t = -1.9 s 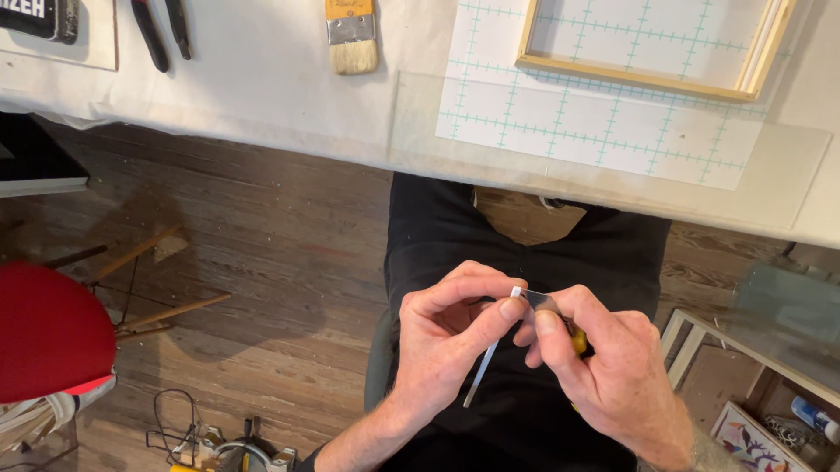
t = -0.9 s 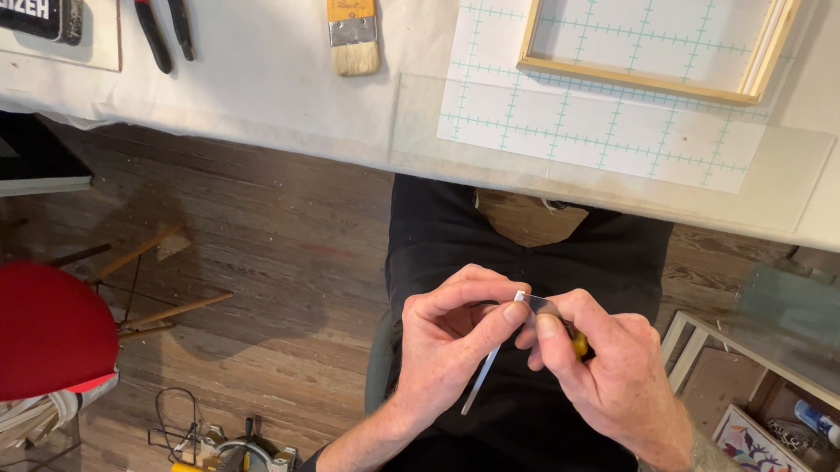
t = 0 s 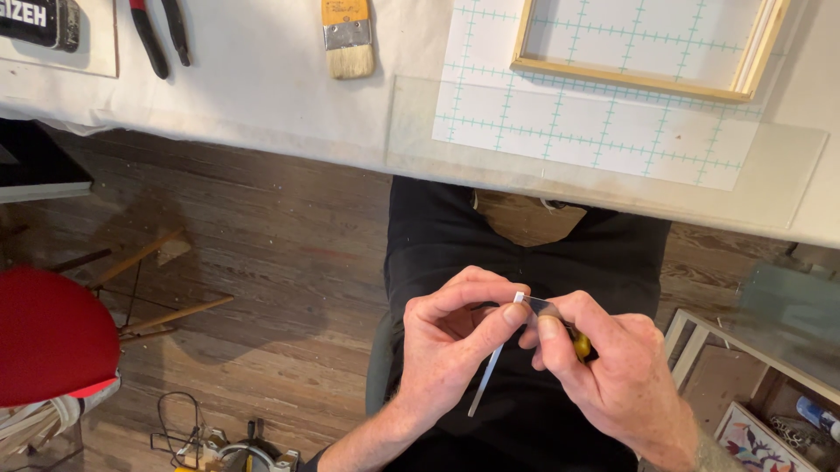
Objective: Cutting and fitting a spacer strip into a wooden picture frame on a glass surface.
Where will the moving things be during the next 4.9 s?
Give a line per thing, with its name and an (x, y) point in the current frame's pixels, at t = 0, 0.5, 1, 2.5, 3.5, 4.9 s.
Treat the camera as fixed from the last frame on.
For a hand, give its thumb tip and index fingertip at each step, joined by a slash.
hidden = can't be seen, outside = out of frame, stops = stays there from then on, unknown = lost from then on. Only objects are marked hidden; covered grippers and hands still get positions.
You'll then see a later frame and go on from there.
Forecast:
thin white spacer strip: (496, 354) (499, 355) (499, 356) (483, 275) (463, 269) (683, 298)
yellow and black utility knife: (581, 346) (591, 353) (588, 351) (571, 345) (547, 339) (735, 368)
left hand: (515, 314)/(521, 294) (518, 317)/(526, 296) (520, 318)/(526, 295) (494, 311)/(485, 299) (475, 303)/(460, 293) (331, 190)/(329, 196)
right hand: (540, 324)/(538, 320) (546, 332)/(548, 320) (547, 329)/(545, 320) (514, 312)/(516, 298) (492, 306)/(491, 291) (773, 307)/(769, 306)

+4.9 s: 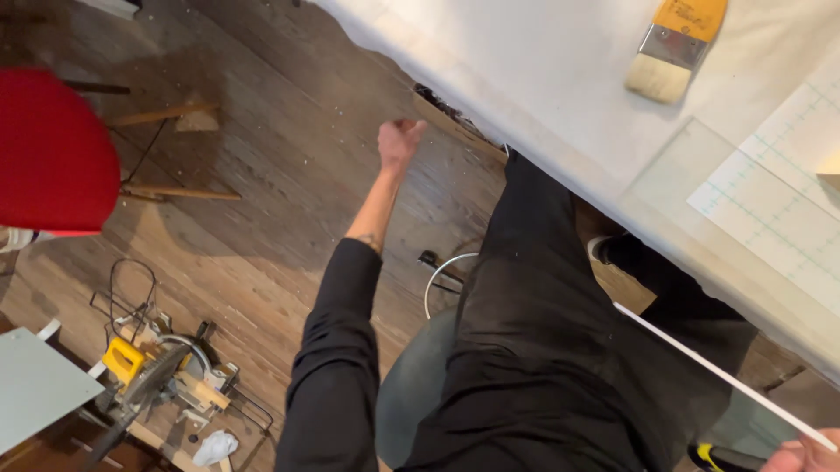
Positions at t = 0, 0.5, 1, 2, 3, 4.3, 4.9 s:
thin white spacer strip: (730, 379) (715, 381) (692, 384) outside outside outside outside
yellow and black utility knife: (748, 462) (739, 466) outside outside outside stops
left hand: (420, 123)/(412, 128) (435, 92)/(424, 96) (469, 142)/(468, 142) outside outside outside outside

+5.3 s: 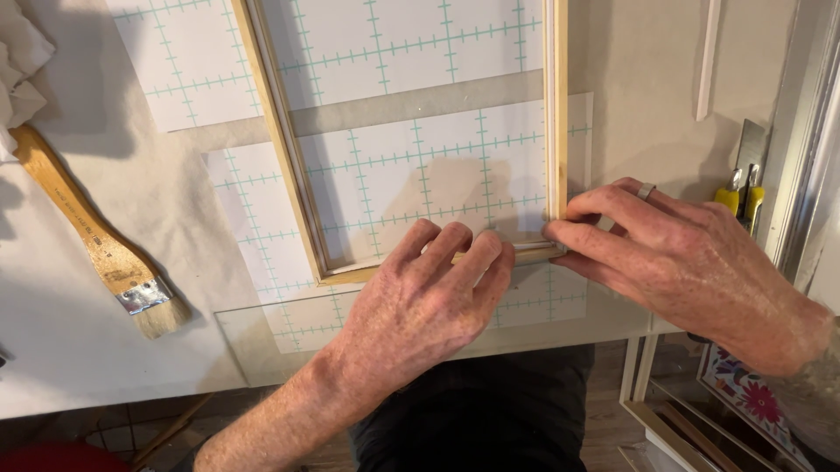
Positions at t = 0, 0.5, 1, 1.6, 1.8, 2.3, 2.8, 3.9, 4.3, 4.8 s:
thin white spacer strip: (440, 258) (442, 256) (438, 253) (438, 251) (439, 252) (451, 259) (404, 381) (465, 442) outside outside
left hand: (468, 276)/(488, 247) (475, 277)/(494, 249) (472, 305)/(486, 268) (433, 258)/(430, 260) (431, 262)/(426, 264) (419, 265)/(420, 265) (385, 383)/(378, 375) outside/(463, 462) outside outside
right hand: (573, 269)/(564, 225) (572, 269)/(559, 225) (576, 268)/(557, 226) (572, 262)/(563, 226) (572, 262)/(565, 225) (574, 261)/(561, 227) (573, 277)/(552, 237) (548, 464)/(558, 446) outside outside

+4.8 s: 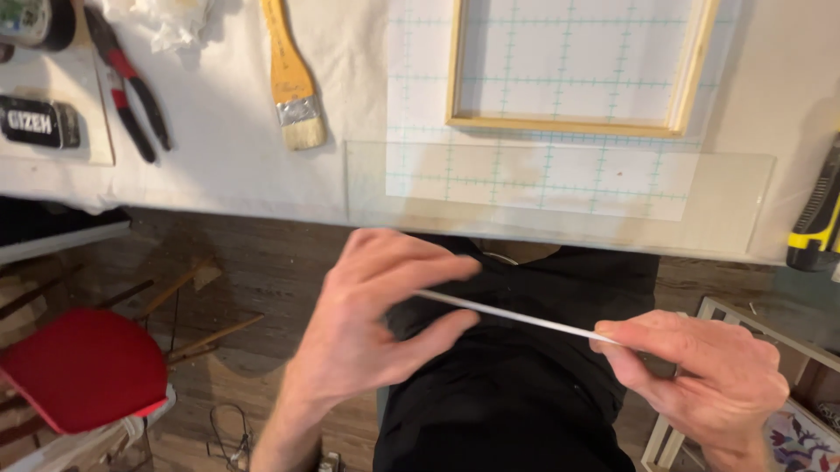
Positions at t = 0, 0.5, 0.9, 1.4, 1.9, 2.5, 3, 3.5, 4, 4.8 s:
thin white spacer strip: (535, 321) (536, 321) (544, 317) (546, 314) (523, 315) (524, 302) (533, 295) (515, 248) (574, 208) (565, 200)
yellow and black utility knife: (827, 190) (827, 190) (827, 190) (827, 190) (827, 190) (827, 190) (827, 190) (827, 190) (802, 169) (632, 293)
left hand: (452, 305)/(444, 250) (505, 330)/(511, 314) (508, 345)/(491, 296) (491, 323)/(471, 300) (489, 330)/(495, 307) (493, 317)/(488, 301) (497, 304)/(493, 288) (567, 275)/(594, 254) (611, 231)/(656, 201) (621, 228)/(651, 203)
right hand: (605, 331)/(618, 315) (609, 329)/(620, 313) (622, 333)/(635, 313) (615, 326)/(628, 307) (541, 333)/(540, 300) (598, 330)/(607, 290) (629, 330)/(637, 309) (685, 324)/(698, 321) (800, 167)/outside (639, 294)/(680, 245)

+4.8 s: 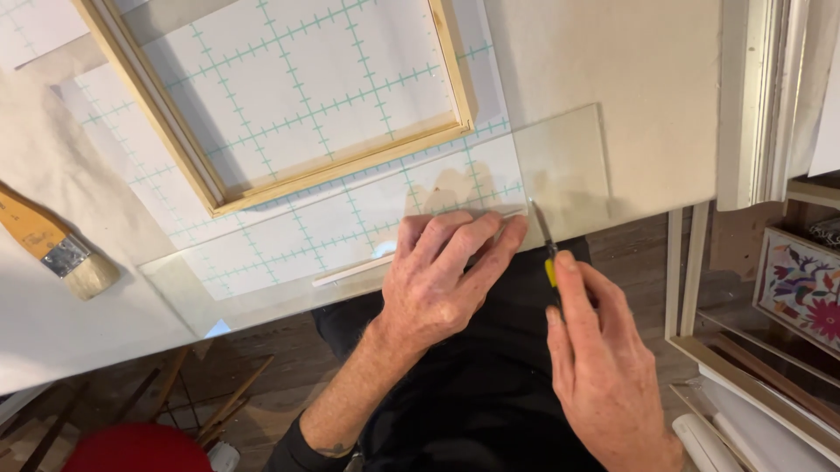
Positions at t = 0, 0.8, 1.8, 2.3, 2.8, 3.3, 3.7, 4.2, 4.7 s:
thin white spacer strip: (423, 248) (434, 242) (434, 237) (433, 240) (424, 290) (399, 323) (420, 319) (423, 346) (406, 374)
yellow and black utility knife: (560, 282) (560, 271) (556, 275) (560, 291) (666, 150) (697, 104) stops
left hand: (500, 252)/(517, 219) (508, 244)/(520, 220) (506, 238)/(517, 214) (498, 236)/(519, 213) (514, 277)/(527, 259) (480, 325)/(494, 304) (450, 357)/(434, 308) (341, 385)/(335, 368) (351, 399)/(342, 383)
right hand: (550, 311)/(568, 254) (540, 338)/(551, 244) (535, 339)/(542, 247) (534, 361)/(548, 275) (634, 164)/(687, 86) (582, 248)/(602, 201) (527, 311)/(521, 286) (557, 318)/(553, 292) (498, 357)/(484, 314)

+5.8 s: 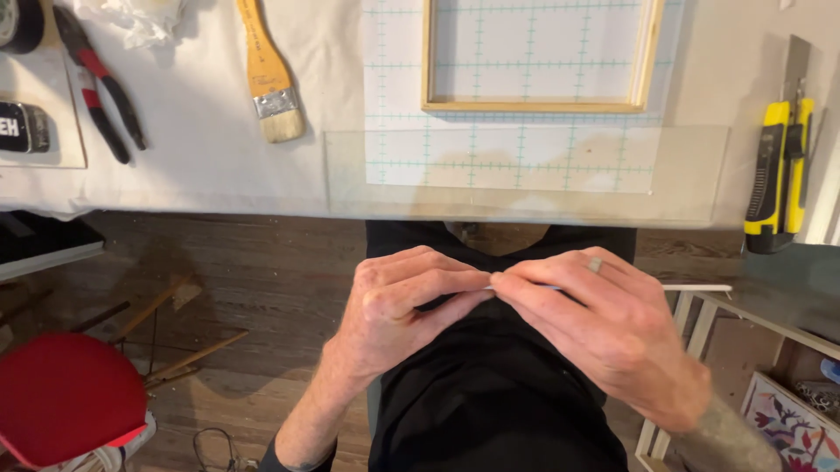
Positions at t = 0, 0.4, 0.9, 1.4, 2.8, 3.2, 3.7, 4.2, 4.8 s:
thin white spacer strip: (604, 287) (537, 286) (540, 320) (585, 306) hidden (574, 171) (569, 166) (531, 120) (530, 111)
left hand: (483, 299)/(482, 279) (407, 289)/(405, 280) (497, 325)/(502, 309) (505, 303)/(509, 289) (410, 231)/(403, 225) (499, 178)/(509, 140) (534, 149)/(544, 108) (552, 129)/(565, 99) (542, 126)/(561, 96)
right hand: (520, 303)/(511, 273) (704, 321)/(698, 291) (531, 333)/(529, 310) (539, 309)/(541, 291) unknown

